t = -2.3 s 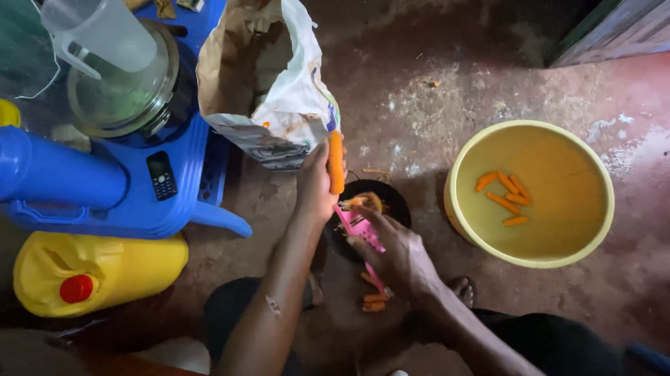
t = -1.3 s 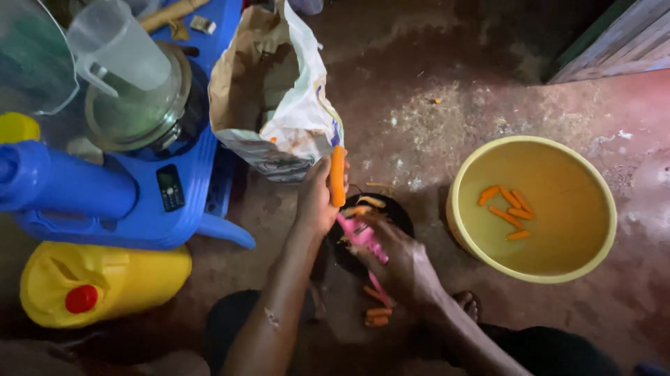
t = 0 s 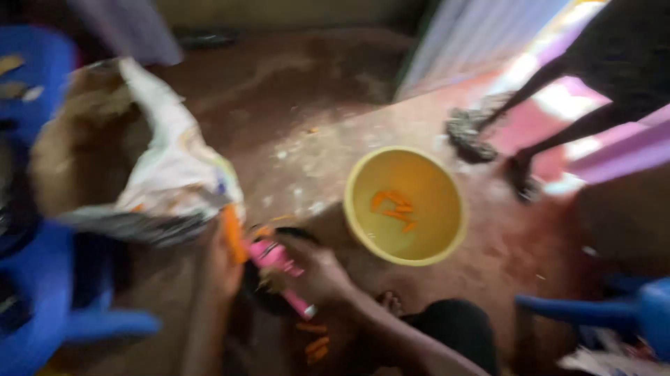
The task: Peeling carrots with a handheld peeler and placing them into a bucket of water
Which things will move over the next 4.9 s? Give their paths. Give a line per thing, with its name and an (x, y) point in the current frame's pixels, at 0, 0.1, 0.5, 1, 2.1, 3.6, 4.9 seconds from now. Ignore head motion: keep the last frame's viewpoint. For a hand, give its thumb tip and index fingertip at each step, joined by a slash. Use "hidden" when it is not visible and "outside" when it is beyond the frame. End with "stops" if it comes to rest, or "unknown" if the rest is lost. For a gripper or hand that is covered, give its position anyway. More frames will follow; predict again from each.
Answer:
pink handheld peeler: (278, 267) (279, 260) (282, 250) (262, 288) (274, 258) (265, 270) (254, 298)
slender orange carrot: (233, 234) (243, 235) (255, 244) (231, 230) (251, 246) (240, 233) (218, 227)
left hand: (224, 220)/(229, 210) (228, 219)/(245, 215) (250, 220)/(252, 224) (220, 213)/(223, 216) (248, 222)/(251, 223) (232, 214)/(240, 215) (206, 213)/(209, 215)
right hand: (270, 275)/(272, 237) (276, 223)/(276, 234) (266, 251)/(270, 218) (245, 293)/(248, 258) (255, 259)/(258, 223) (242, 268)/(245, 233) (230, 300)/(232, 266)

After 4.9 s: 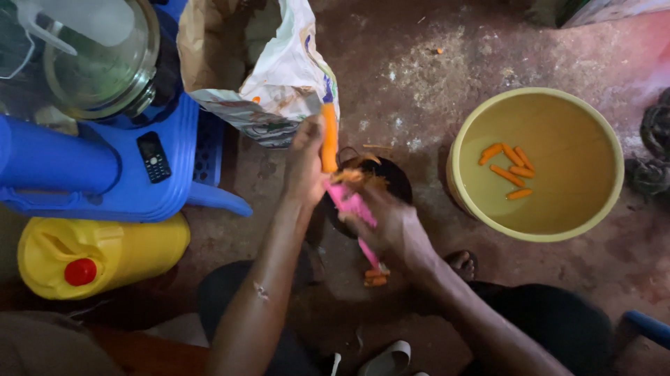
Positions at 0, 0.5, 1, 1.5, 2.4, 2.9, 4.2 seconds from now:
pink handheld peeler: (356, 217) (380, 185) (370, 195) (381, 185) (357, 216) (401, 170) (358, 211)
slender orange carrot: (329, 138) (349, 149) (346, 144) (346, 147) (330, 134) (364, 159) (324, 129)
left hand: (322, 121)/(323, 124) (346, 132)/(357, 130) (345, 125)/(355, 127) (342, 129)/(358, 124) (322, 115)/(336, 107) (368, 136)/(376, 139) (311, 109)/(321, 102)
right hand: (334, 212)/(342, 181) (361, 188)/(372, 144) (357, 194)/(365, 159) (365, 189)/(374, 145) (342, 215)/(347, 177) (384, 170)/(398, 128) (344, 214)/(350, 180)

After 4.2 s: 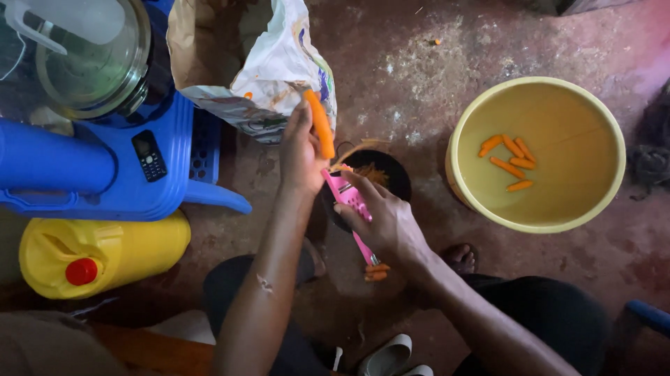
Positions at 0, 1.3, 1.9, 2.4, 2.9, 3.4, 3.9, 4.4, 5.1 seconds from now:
pink handheld peeler: (352, 207) (409, 167) (392, 176) (388, 176) (404, 162) (391, 187) (385, 173) (372, 193) (372, 183)
slender orange carrot: (320, 124) (472, 153) stops
thick orange carrot: (375, 248) (375, 248) hidden hidden (408, 281) (350, 206) (341, 176) (343, 165) (337, 161)
left hand: (304, 103)/(316, 96) (421, 246)/(410, 240) (383, 273)/(382, 250) (378, 278)/(383, 260) (420, 274)/(417, 270) (341, 166)/(350, 162) (351, 136)/(356, 140) (337, 134)/(348, 138) (334, 132)/(347, 129)
right hand: (338, 210)/(344, 175) (397, 166)/(409, 132) (383, 176)/(387, 144) (380, 175)/(382, 141) (391, 158)/(402, 124) (365, 183)/(384, 146) (370, 172)/(380, 135) (349, 192)/(356, 160) (357, 181)/(365, 141)

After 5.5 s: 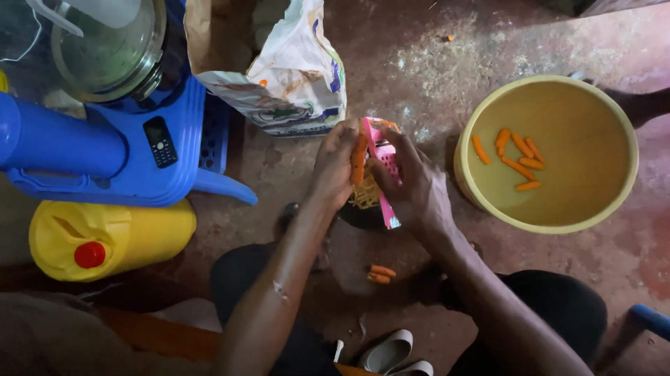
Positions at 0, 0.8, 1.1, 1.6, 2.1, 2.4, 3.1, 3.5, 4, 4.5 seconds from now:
pink handheld peeler: (383, 167) (389, 161) (376, 176) (377, 176) (386, 169) (356, 213) (360, 204) (391, 163) (366, 199) (391, 166)
thick orange carrot: (359, 156) (357, 148) (356, 144) (350, 139) (362, 154) (331, 126) (322, 126) (362, 147) (346, 131) (360, 146)
left hand: (357, 126)/(362, 128) (351, 120)/(366, 127) (346, 110)/(364, 115) (339, 107)/(358, 109) (363, 125)/(366, 130) (316, 97)/(333, 100) (306, 100)/(324, 99) (358, 120)/(374, 129) (334, 111)/(348, 111) (355, 120)/(372, 116)
right hand: (369, 162)/(379, 130) (374, 158)/(387, 118) (358, 169)/(368, 136) (363, 178)/(373, 136) (372, 165)/(383, 132) (341, 213)/(349, 180) (352, 210)/(355, 171) (374, 163)/(389, 122) (350, 198)/(356, 162) (380, 168)/(383, 129)

